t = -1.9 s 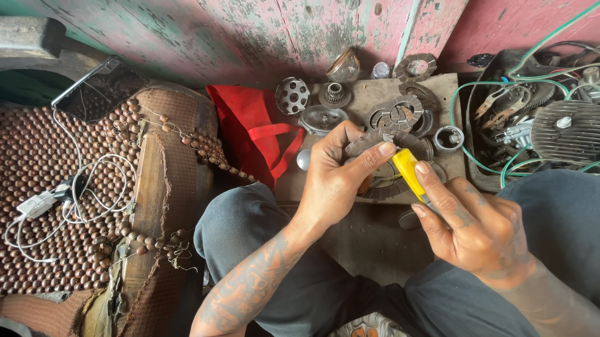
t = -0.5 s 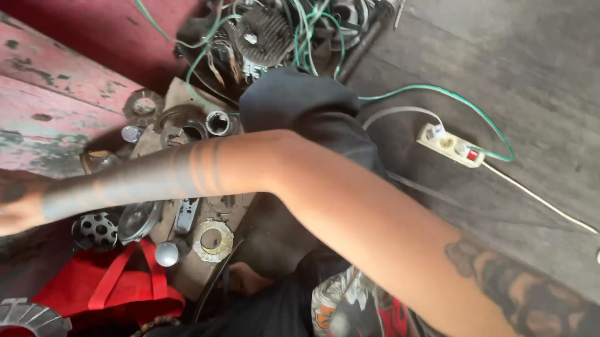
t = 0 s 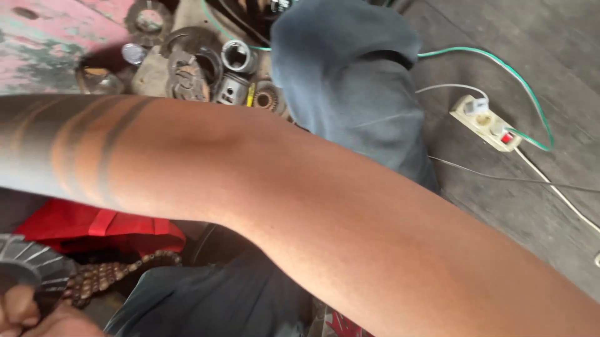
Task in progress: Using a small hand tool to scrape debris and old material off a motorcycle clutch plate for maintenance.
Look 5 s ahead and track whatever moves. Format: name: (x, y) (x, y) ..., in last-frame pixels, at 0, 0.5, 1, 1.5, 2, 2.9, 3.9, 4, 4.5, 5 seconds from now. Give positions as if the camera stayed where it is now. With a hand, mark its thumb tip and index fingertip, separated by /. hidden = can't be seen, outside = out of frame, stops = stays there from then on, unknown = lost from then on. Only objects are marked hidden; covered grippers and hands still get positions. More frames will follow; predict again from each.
segmented clutch friction plate: hidden outside (10, 253) (14, 271) (39, 276) (47, 290) (54, 294) (53, 293) (52, 293) (57, 289)
yellow and grey utility knife: hidden hidden (110, 207) (163, 197) (167, 215) (170, 234) (179, 228) (182, 230) (181, 234) (178, 234)
right hand: outside outside (145, 225)/(98, 179) (187, 211)/(148, 179) (188, 230)/(150, 197) (190, 250)/(153, 217) (203, 242)/(163, 215) (206, 242)/(166, 216) (205, 247)/(165, 217) (201, 250)/(163, 218)

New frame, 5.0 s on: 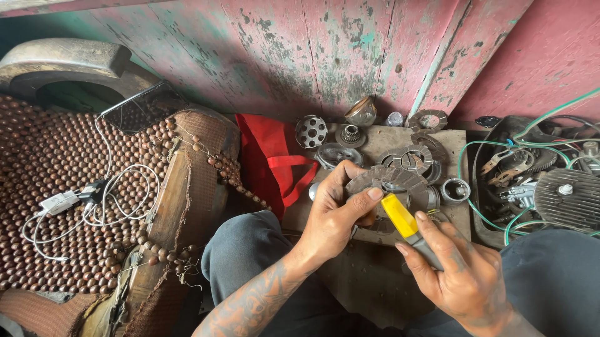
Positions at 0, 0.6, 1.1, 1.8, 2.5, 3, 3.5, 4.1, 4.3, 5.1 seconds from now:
segmented clutch friction plate: (388, 194) (383, 194) (380, 196) (377, 198) (370, 203) (375, 195) (376, 199) (375, 203) (373, 204) (378, 200)
yellow and grey utility knife: (410, 228) (410, 230) (422, 235) (418, 237) (416, 234) stops
left hand: (377, 190)/(365, 192) (377, 192)/(358, 192) (380, 198)/(355, 195) (382, 198)/(350, 201) (381, 194)/(340, 204) (380, 193)/(353, 193) (377, 196)/(356, 196) (376, 199)/(345, 204) (376, 197)/(343, 205) (375, 198)/(356, 199)
right hand: (400, 247)/(422, 217) (401, 246)/(423, 220) (413, 249)/(437, 224) (408, 252)/(431, 223) (406, 249)/(430, 221) (406, 248)/(429, 221) (405, 250)/(426, 222) stops

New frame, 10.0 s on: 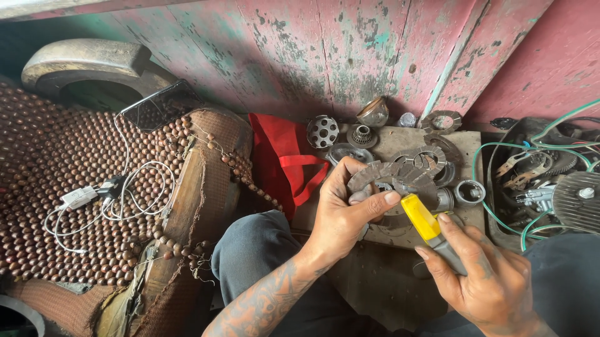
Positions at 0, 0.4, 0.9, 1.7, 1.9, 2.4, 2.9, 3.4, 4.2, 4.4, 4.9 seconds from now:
segmented clutch friction plate: (392, 193) (392, 192) (391, 193) (388, 197) (386, 198) (383, 195) (388, 196) (387, 197) (379, 198) stops
yellow and grey utility knife: (430, 231) (428, 230) (430, 233) (430, 234) (430, 234) (425, 234) (424, 236) (425, 235) (416, 234) (412, 237) (417, 233)
left hand: (394, 196)/(366, 189) (396, 193)/(365, 191) (394, 195)/(365, 193) (396, 194)/(357, 197) (395, 192)/(356, 199) (385, 188)/(361, 192) (390, 198)/(363, 196) (392, 196)/(358, 199) (383, 197)/(357, 197) (378, 200)/(348, 205) (383, 197)/(356, 199)
right hand: (420, 249)/(445, 220) (418, 248)/(443, 220) (418, 248)/(444, 223) (419, 250)/(445, 223) (419, 250)/(444, 222) (415, 251)/(442, 224) (414, 252)/(439, 225) (414, 251)/(442, 226) (409, 251)/(431, 220) (405, 256)/(427, 224) (408, 250)/(431, 221)

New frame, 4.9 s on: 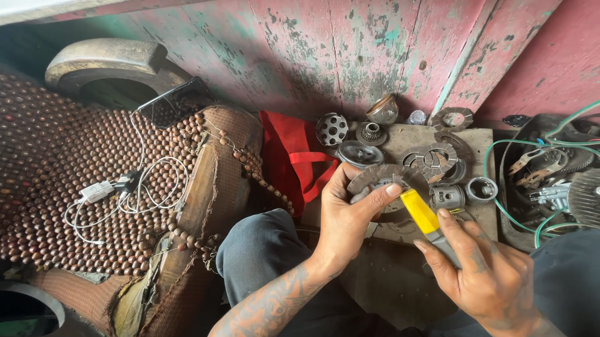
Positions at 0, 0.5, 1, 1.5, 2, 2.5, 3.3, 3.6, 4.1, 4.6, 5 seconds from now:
segmented clutch friction plate: (388, 192) (396, 186) (400, 180) (408, 179) (433, 184) (439, 185) (416, 167) (413, 165) (403, 155) (409, 158) (418, 172)
yellow and grey utility knife: (429, 227) (430, 223) (466, 191) (480, 174) (490, 201) (483, 181) (497, 175) (496, 169) (471, 187) (449, 201) (452, 203)
left hand: (396, 189)/(369, 191) (398, 182)/(372, 188) (378, 162)/(366, 181) (380, 167)/(383, 175) (406, 178)/(409, 171) (412, 185)/(430, 174) (403, 153)/(401, 165) (407, 153)/(402, 155) (394, 136)/(385, 145) (413, 157)/(389, 151) (423, 170)/(397, 165)
right hand: (420, 244)/(444, 215) (422, 240)/(445, 211) (480, 216)/(480, 189) (479, 200)/(467, 195) (494, 208)/(477, 183) (483, 197)/(478, 175) (494, 196)/(504, 172) (492, 192)/(499, 168) (462, 208)/(483, 178) (443, 219)/(459, 188) (446, 220)/(463, 189)

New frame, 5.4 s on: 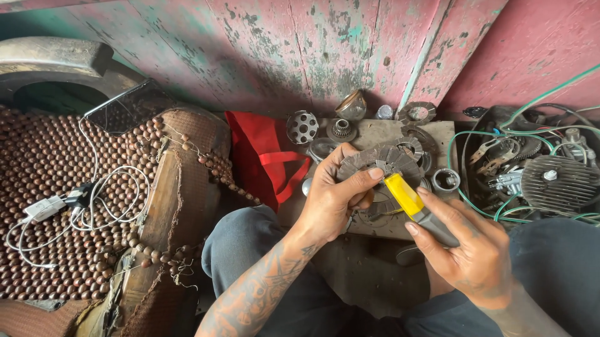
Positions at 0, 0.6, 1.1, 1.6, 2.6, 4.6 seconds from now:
segmented clutch friction plate: (380, 180) (381, 184) (372, 187) (362, 188) (372, 187) hidden
left hand: (377, 171)/(355, 175) (382, 175)/(355, 182) (375, 174)/(347, 186) (371, 170)/(338, 187) (372, 180)/(352, 180) unknown
right hand: (413, 223)/(423, 194) (418, 230)/(429, 199) (411, 225)/(421, 195) (403, 223)/(416, 192) (405, 233)/(416, 200) (419, 227)/(401, 205)

